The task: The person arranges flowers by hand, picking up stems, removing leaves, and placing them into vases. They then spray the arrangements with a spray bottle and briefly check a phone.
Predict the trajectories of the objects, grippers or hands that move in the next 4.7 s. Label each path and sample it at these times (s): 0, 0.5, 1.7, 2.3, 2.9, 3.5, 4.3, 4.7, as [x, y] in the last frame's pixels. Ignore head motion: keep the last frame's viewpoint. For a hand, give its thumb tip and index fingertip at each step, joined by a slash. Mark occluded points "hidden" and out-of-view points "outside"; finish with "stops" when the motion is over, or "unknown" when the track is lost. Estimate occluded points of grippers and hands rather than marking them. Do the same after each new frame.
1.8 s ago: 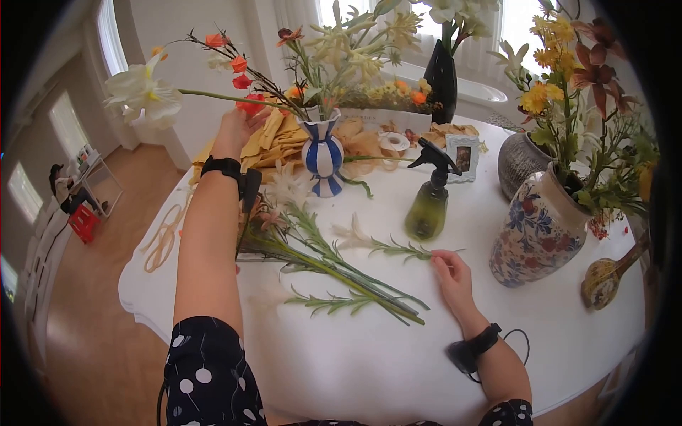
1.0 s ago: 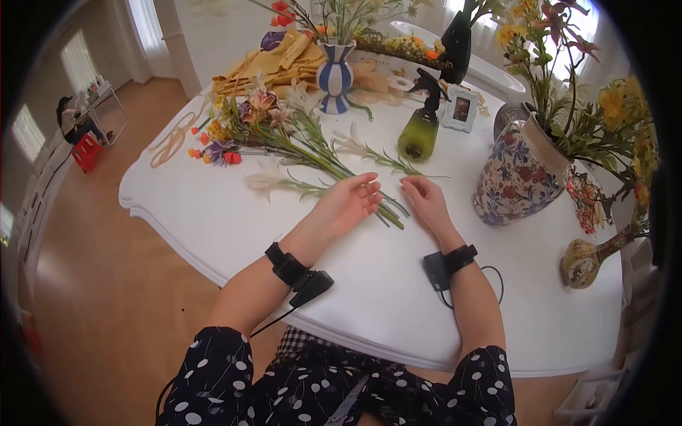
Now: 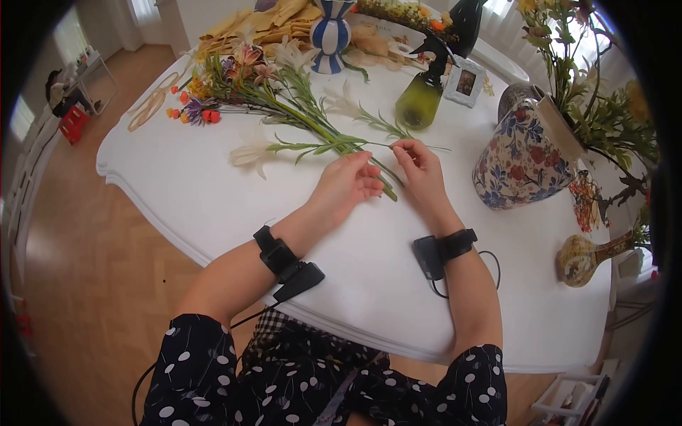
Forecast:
single white lily stem: [304, 147] [296, 120] outside outside outside hidden hidden hidden
left hand: [367, 159]/[374, 163] [347, 130]/[351, 119] outside outside outside [321, 10]/[318, 13] [360, 126]/[367, 127] [367, 129]/[373, 132]
right hand: [396, 152]/[394, 147] [395, 152]/[388, 152] [403, 148]/[395, 144] [402, 147]/[394, 144] [403, 146]/[395, 143] [401, 147]/[394, 143] [422, 149]/[425, 138] [416, 163]/[416, 160]

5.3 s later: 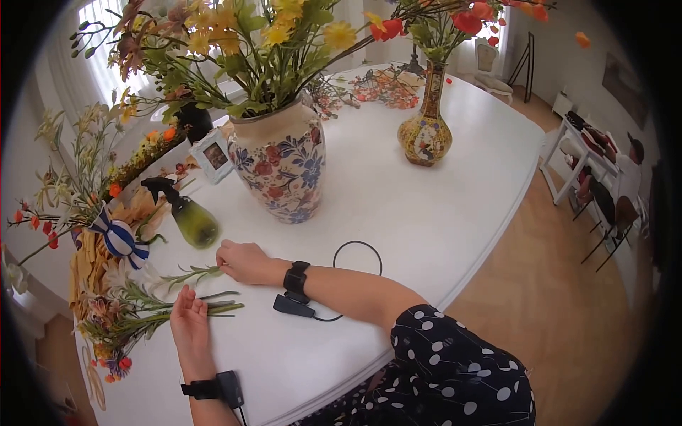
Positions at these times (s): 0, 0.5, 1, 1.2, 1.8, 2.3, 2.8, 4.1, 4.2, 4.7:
single white lily stem: [189, 276] [177, 270] [172, 276] [171, 282] [543, 116] [533, 46] [481, 33] hidden hidden hidden
left hand: [179, 294]/[185, 286] [177, 291]/[181, 279] [182, 290]/[190, 281] [189, 288]/[188, 270] [216, 291]/[225, 281] [215, 290]/[224, 282] [215, 289]/[225, 281] [215, 290]/[225, 282] [215, 290]/[224, 282] [193, 293]/[204, 283]
right hand: [224, 268]/[225, 265] [213, 271]/[213, 266] [194, 294]/[189, 282] [210, 287]/[206, 278] [514, 125]/[510, 119] [510, 42]/[510, 44] [469, 37]/[472, 39] [449, 64]/[456, 70] [447, 73]/[451, 81] [248, 287]/[251, 281]

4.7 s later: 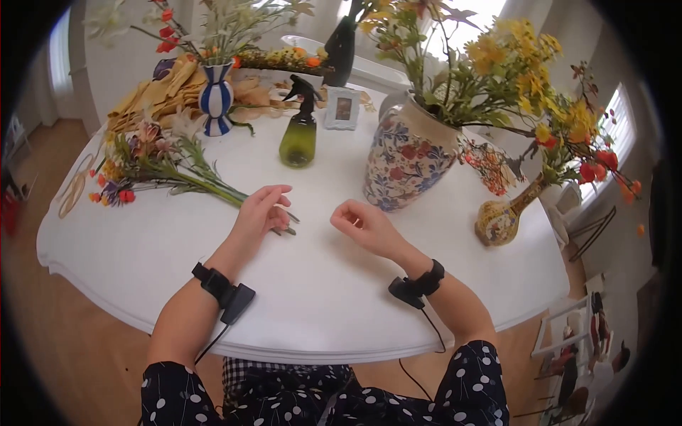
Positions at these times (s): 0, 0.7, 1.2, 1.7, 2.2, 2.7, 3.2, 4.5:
pink-brown orchid with thick green stem: [195, 180] [195, 180] [195, 180] [195, 180] [195, 180] [192, 174] [192, 167] [176, 167]
left hand: [277, 190]/[288, 190] [248, 179]/[256, 185] [259, 193]/[261, 202] [254, 188]/[255, 199] [245, 193]/[239, 197] [244, 182]/[239, 191] [240, 174]/[229, 177] [186, 165]/[197, 168]
right hand: [334, 222]/[336, 219] [267, 223]/[270, 214] [272, 212]/[275, 208] [277, 200]/[279, 200] [272, 206]/[277, 205] [274, 200]/[275, 195] [270, 201]/[271, 195] [275, 195]/[274, 196]

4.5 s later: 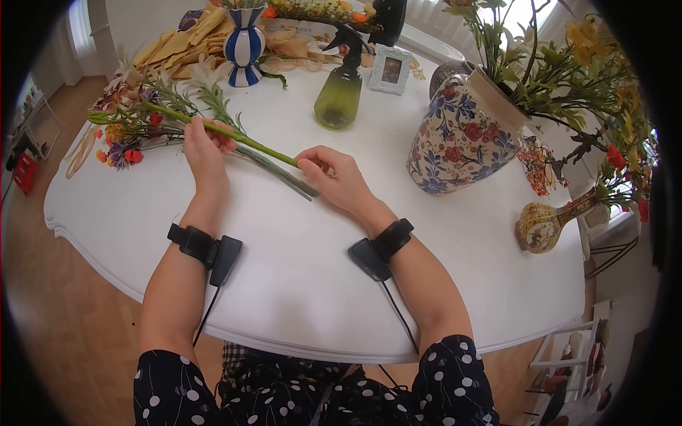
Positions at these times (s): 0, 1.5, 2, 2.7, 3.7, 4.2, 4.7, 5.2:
pink-brown orchid with thick green stem: [192, 120] [209, 110] [211, 98] [211, 116] outside outside outside outside
left hand: [197, 119]/[210, 123] [190, 111]/[202, 111] [218, 103]/[230, 98] [203, 102]/[218, 105] outside unknown
right hand: [304, 161]/[302, 162] [321, 151]/[326, 150] [329, 145]/[332, 144] [332, 152]/[341, 141] [349, 145]/[362, 132] [348, 145]/[361, 132] [348, 145]/[361, 132] [363, 132]/[369, 123]

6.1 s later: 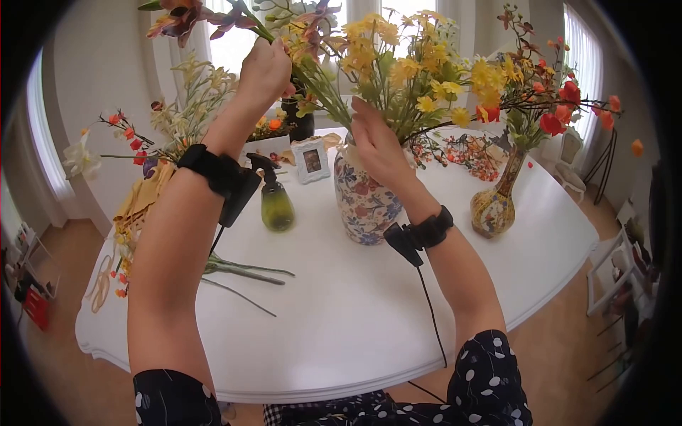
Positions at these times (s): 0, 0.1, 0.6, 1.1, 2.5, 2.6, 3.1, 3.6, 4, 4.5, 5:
pink-brown orchid with thick green stem: [273, 43] [271, 40] [292, 40] [329, 60] [345, 106] stops
leafy white lily spray with long stem: [218, 262] [218, 262] [218, 262] [218, 262] [218, 262] [218, 262] [218, 262] [218, 262] [218, 262] [202, 253] [207, 256]
left hand: [282, 41]/[281, 54] [282, 41]/[278, 56] [288, 24]/[285, 35] [337, 63]/[334, 61] [353, 131]/[351, 124] [355, 129]/[352, 124] [343, 156]/[334, 144] [242, 246]/[242, 239] [231, 254]/[236, 250] [209, 257]/[205, 254] [190, 269]/[187, 270]
right hand: [358, 120]/[358, 101] [345, 108]/[342, 99] [349, 78]/[344, 90] [358, 74]/[356, 87] [361, 81]/[338, 97] [360, 86]/[340, 102] [336, 168]/[340, 141] [263, 262]/[262, 254] [264, 273]/[265, 268] stops

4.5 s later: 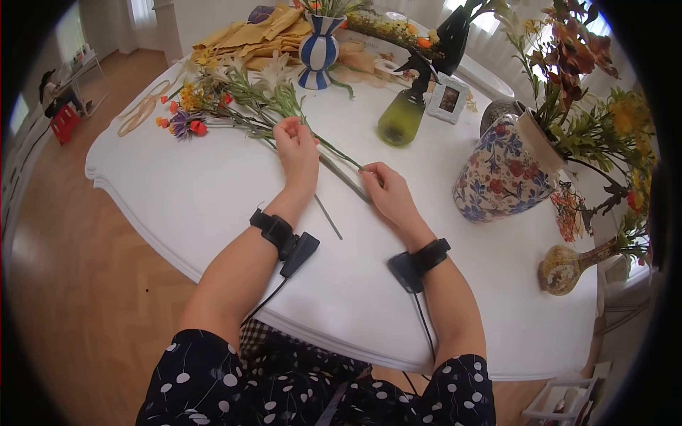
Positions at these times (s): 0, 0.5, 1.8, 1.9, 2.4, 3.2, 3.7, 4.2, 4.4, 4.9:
thin stem with small yellow flowers: [254, 131] [249, 129] [271, 116] [272, 114] [264, 117] [283, 46] outside hidden outside outside
left hand: [307, 126]/[301, 121] [270, 127]/[263, 128] [306, 113]/[315, 118] [307, 113]/[316, 118] [293, 110]/[306, 117] [324, 46]/[342, 53] [521, 16]/[520, 30] unknown
right hand: [366, 174]/[366, 174] [365, 176]/[366, 173] [374, 171]/[370, 177] [374, 170]/[371, 176] [385, 167]/[385, 171] [411, 157]/[408, 160] [410, 157]/[407, 160] [411, 158]/[407, 161] [409, 158]/[405, 161] [406, 158]/[402, 159]

